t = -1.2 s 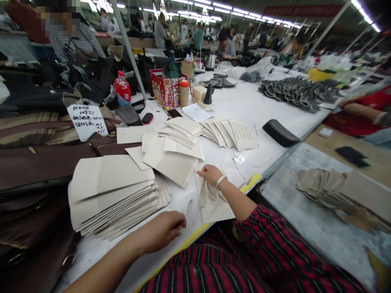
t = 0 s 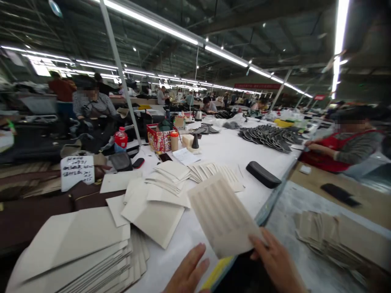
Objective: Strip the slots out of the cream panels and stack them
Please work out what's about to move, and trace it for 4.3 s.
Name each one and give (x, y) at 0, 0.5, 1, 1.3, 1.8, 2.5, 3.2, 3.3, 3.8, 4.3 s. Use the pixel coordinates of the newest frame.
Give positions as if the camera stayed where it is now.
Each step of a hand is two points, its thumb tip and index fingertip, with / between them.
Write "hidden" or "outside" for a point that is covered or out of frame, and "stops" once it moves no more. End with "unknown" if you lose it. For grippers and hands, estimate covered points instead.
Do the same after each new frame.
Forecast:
cream slotted panel: (223, 216) (233, 178) stops
cream slotted panel: (174, 170) (173, 171) (172, 172) (171, 173) (179, 234) (190, 260) (189, 258) (191, 257) (197, 261) (196, 258)
bunch of cream waste strips: hidden hidden hidden hidden hidden hidden (206, 284) outside (237, 259) (235, 259)
left hand: (203, 292)/(206, 263) (180, 179)/(174, 166) (184, 198)/(181, 198) (180, 190)/(179, 176) (215, 271)/(214, 258) (205, 267)/(209, 241) (200, 273)/(208, 242) (204, 273)/(209, 241) (208, 230)/(208, 228) (204, 242)/(208, 231)
right hand: (249, 238)/(246, 234) (228, 215)/(230, 206) (215, 214)/(209, 220) (204, 224)/(197, 231) (205, 234)/(199, 239) (214, 240)/(213, 233) outside outside (212, 229)/(214, 237) (214, 230)/(215, 237)

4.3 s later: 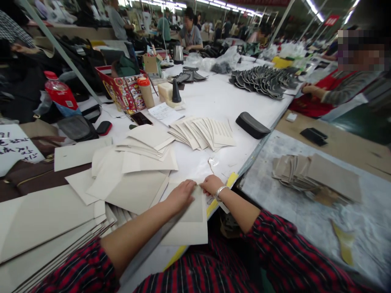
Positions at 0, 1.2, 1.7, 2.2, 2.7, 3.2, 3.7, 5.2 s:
bunch of cream waste strips: (222, 205) (220, 214) (214, 208) (202, 201) (177, 286) (195, 205) (196, 204) outside
left hand: (194, 197)/(196, 188) (188, 191)/(190, 187) (190, 187)/(190, 187) (183, 213)/(187, 194) (184, 207)/(187, 192) (182, 187)/(183, 186) (183, 188)/(183, 187) (173, 205)/(178, 194)
right hand: (203, 186)/(204, 191) (197, 189)/(201, 193) (194, 185)/(198, 187) (191, 191)/(191, 188) (178, 263)/(180, 263) (187, 186)/(191, 187) (188, 185)/(191, 185) outside

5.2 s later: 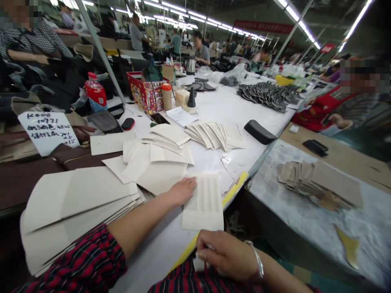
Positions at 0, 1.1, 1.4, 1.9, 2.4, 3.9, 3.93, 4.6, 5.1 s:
cream slotted panel: (203, 202) (211, 202) (210, 201) (208, 199) (209, 199) (213, 201) (213, 201) (215, 197) (215, 196)
bunch of cream waste strips: (200, 261) (210, 196) (206, 195) (213, 226) (220, 250) (202, 197) (202, 197) (267, 228) (246, 217)
left hand: (193, 192)/(197, 184) (194, 182)/(196, 178) (195, 195)/(195, 183) (195, 203)/(194, 183) (193, 202)/(193, 184) (204, 263)/(202, 265) (200, 259)/(198, 261) (200, 180)/(205, 174) (197, 179)/(200, 180)
right hand: (204, 252)/(201, 253) (200, 177)/(201, 178) (196, 180)/(195, 174) (198, 197)/(198, 198) (214, 241)/(210, 242) (192, 180)/(195, 180) (192, 179)/(195, 181) (263, 210)/(268, 218) (250, 212)/(253, 205)

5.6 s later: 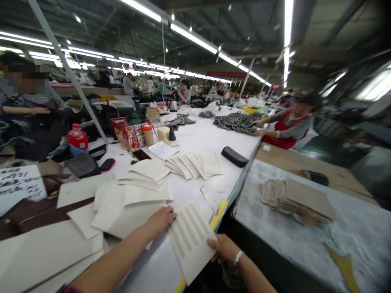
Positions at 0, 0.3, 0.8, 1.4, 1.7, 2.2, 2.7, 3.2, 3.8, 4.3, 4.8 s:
cream slotted panel: (192, 241) (217, 190) (216, 165) stops
bunch of cream panels: (147, 173) (147, 173) (147, 173) (147, 173) (150, 174) (150, 174) (144, 171) (157, 168) (167, 220) (177, 226) (178, 235)
left hand: (173, 219)/(178, 219) (166, 220)/(171, 211) (160, 181)/(157, 169) (167, 186)/(168, 183) (139, 185)/(144, 168) (139, 186)/(142, 176) (138, 199)/(142, 184) (128, 197)/(131, 193) (172, 256)/(178, 219) (174, 224)/(168, 208) (186, 234)/(186, 218)
right hand: (208, 240)/(207, 246) (230, 194)/(227, 194) unknown

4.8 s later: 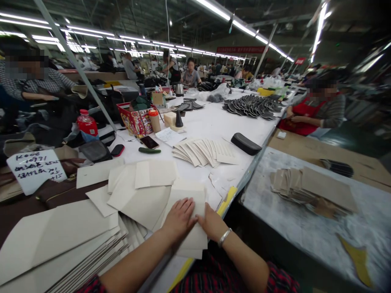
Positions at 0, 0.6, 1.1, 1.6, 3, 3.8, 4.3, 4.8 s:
bunch of cream waste strips: hidden hidden hidden hidden (218, 214) (216, 218) (213, 211) (195, 242)
left hand: (194, 218)/(194, 204) (198, 220)/(200, 199) (198, 221)/(199, 202) (198, 224)/(199, 201) (194, 197)/(194, 195) (190, 208)/(193, 198) (188, 219)/(191, 202) (185, 225)/(189, 205)
right hand: (199, 215)/(201, 208) (201, 199)/(200, 195) (200, 197)/(200, 195) (202, 198)/(200, 195) (199, 195)/(201, 200) (198, 197)/(198, 202) (194, 198)/(192, 197) (198, 254)/(193, 255)

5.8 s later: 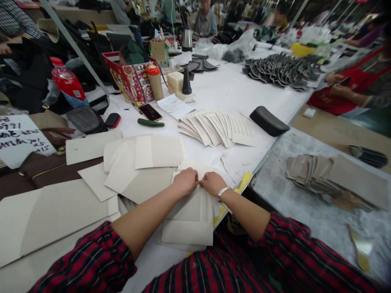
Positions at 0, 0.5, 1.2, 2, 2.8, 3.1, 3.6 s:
bunch of cream panels: (191, 206) (190, 210) (188, 214) (189, 212) (189, 211) (191, 213) (189, 214)
bunch of cream waste strips: (216, 203) (206, 200) (209, 210) (204, 206) (200, 210) (201, 249) (213, 281)
left hand: (196, 182)/(196, 183) (189, 210)/(193, 192) (186, 217)/(192, 189) (188, 185)/(189, 183) (182, 212)/(186, 192) (181, 213)/(185, 191) (179, 211)/(184, 190)
right hand: (201, 183)/(203, 184) (201, 184)/(203, 180) (195, 193)/(195, 192) (194, 182)/(197, 186) (190, 185)/(190, 180) (186, 204)/(187, 203) (184, 233)/(185, 236)

